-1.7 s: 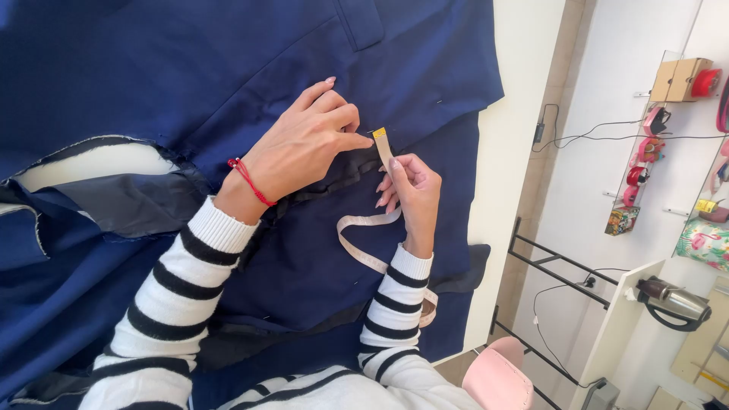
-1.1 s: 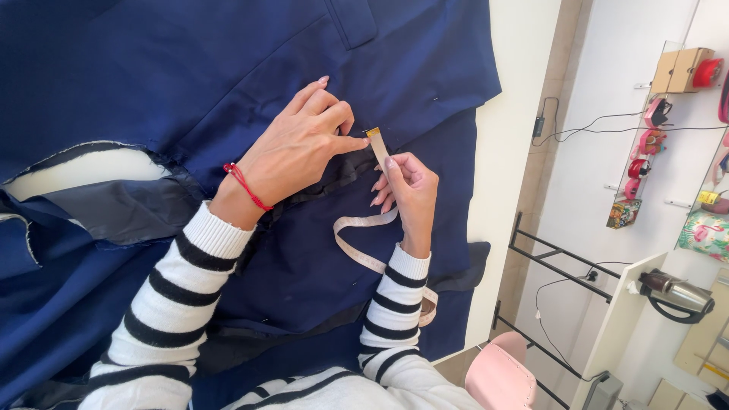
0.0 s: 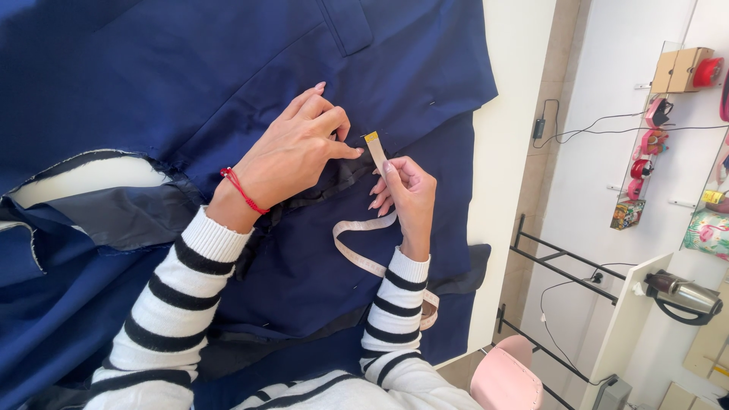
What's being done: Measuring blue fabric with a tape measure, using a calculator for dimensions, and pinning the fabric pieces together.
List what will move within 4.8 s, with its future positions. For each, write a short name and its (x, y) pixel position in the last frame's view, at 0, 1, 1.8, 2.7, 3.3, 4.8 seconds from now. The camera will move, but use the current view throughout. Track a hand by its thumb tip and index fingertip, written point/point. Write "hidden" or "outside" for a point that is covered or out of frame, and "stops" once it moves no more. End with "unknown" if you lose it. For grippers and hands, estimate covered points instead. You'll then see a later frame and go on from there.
beige tape measure: (351, 230) (352, 230) (351, 230) (352, 230) (351, 230) (368, 222)
navy blue jacket: (257, 162) (257, 162) (257, 162) (257, 162) (257, 162) (295, 163)
left hand: (330, 140)/(358, 151) (331, 138)/(359, 151) (332, 139)/(359, 150) (332, 139)/(360, 150) (336, 148)/(345, 153) (303, 81)/(306, 81)
right hand: (386, 164)/(377, 175) (387, 164)/(378, 176) (387, 164)/(378, 176) (387, 164)/(378, 176) (386, 167)/(378, 175) (462, 170)/(462, 173)

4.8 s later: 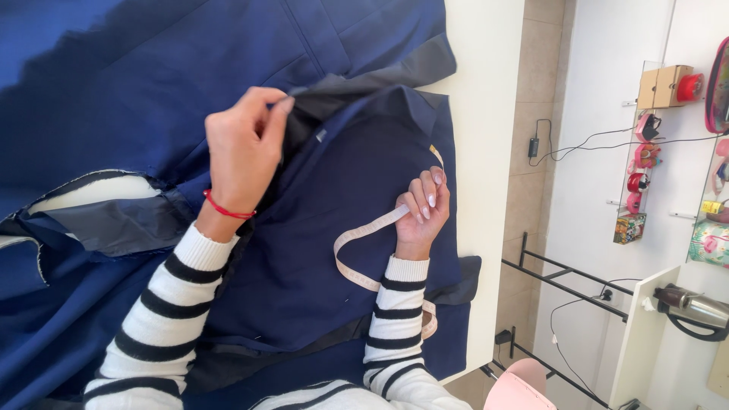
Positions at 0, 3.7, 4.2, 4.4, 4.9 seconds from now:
small white calculator: hidden hidden (710, 170) (710, 170) (685, 164)
left hand: (285, 103)/(288, 103) (675, 299)/(684, 297) (723, 201)/outside (701, 177)/(721, 164) (680, 170)/(687, 161)

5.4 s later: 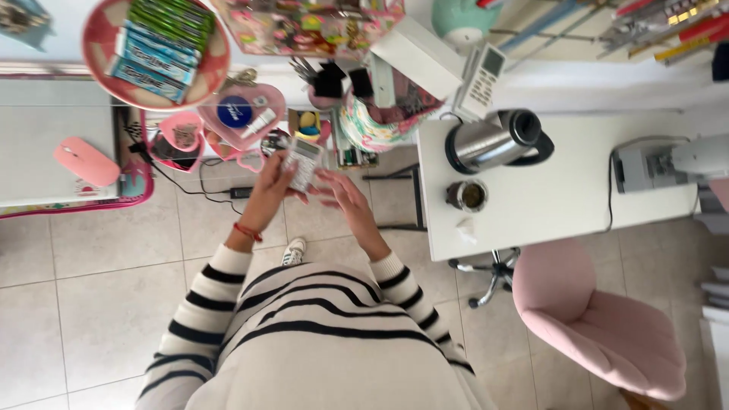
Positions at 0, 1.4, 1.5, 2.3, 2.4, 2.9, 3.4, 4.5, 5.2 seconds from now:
small white calculator: (302, 163) (385, 214) (383, 213) (383, 220) stops
left hand: (291, 163)/(294, 153) (371, 227)/(378, 201) (369, 227)/(377, 201) (363, 222)/(372, 205) stops
right hand: (337, 185)/(326, 173) (388, 225)/(391, 199) (386, 226)/(392, 198) (393, 227)/(389, 199) (398, 227)/(389, 198) (392, 228)/(387, 199) (377, 233)/(383, 200) (375, 236)/(383, 202) (377, 244)/(383, 204)

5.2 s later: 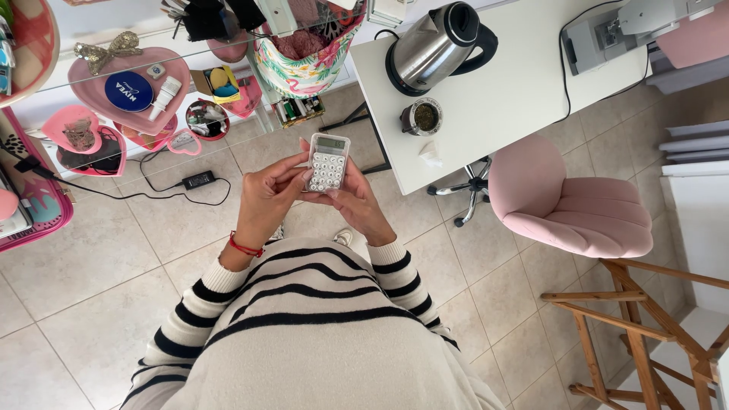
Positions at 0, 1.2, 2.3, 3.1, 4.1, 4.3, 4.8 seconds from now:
right hand: (328, 191)/(323, 146) (342, 183)/(322, 145) (340, 188)/(319, 149) (328, 184)/(322, 149) (322, 187)/(320, 152) (321, 185)/(320, 153) (326, 195)/(319, 153)

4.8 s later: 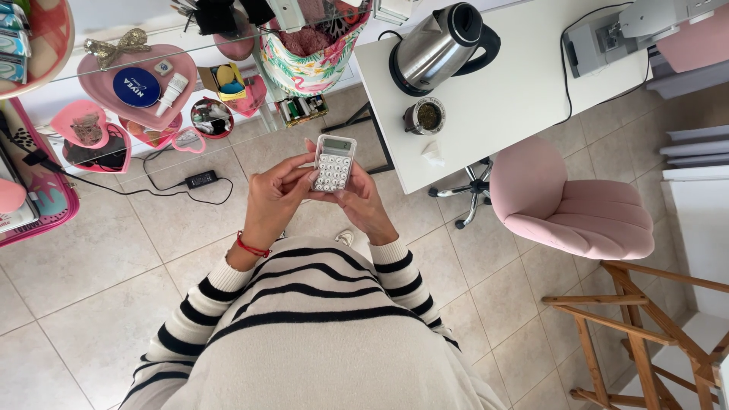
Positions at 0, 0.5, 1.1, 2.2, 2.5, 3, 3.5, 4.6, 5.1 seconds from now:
small white calculator: (334, 163) (333, 166) (342, 176) (562, 338) (588, 403) outside outside outside hidden
left hand: (313, 174)/(317, 155) (312, 176)/(316, 157) (325, 185)/(329, 168) (563, 332)/(566, 327) (595, 387)/(595, 385) outside outside outside unknown
right hand: (331, 191)/(325, 149) (335, 195)/(323, 150) (358, 176)/(336, 156) (566, 342)/(565, 326) outside/(595, 398) outside outside outside outside

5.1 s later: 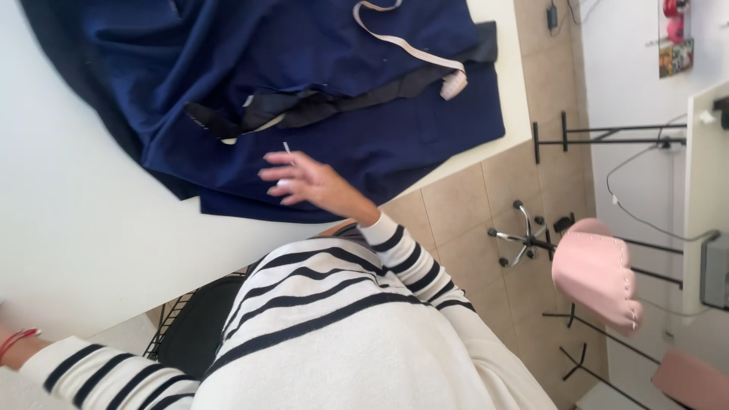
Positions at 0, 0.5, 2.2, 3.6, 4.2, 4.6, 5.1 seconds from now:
beige tape measure: (410, 48) (412, 54) hidden (185, 98) stops
right hand: (285, 182)/(273, 153) (438, 91)/(466, 68) (409, 130)/(402, 115) stops

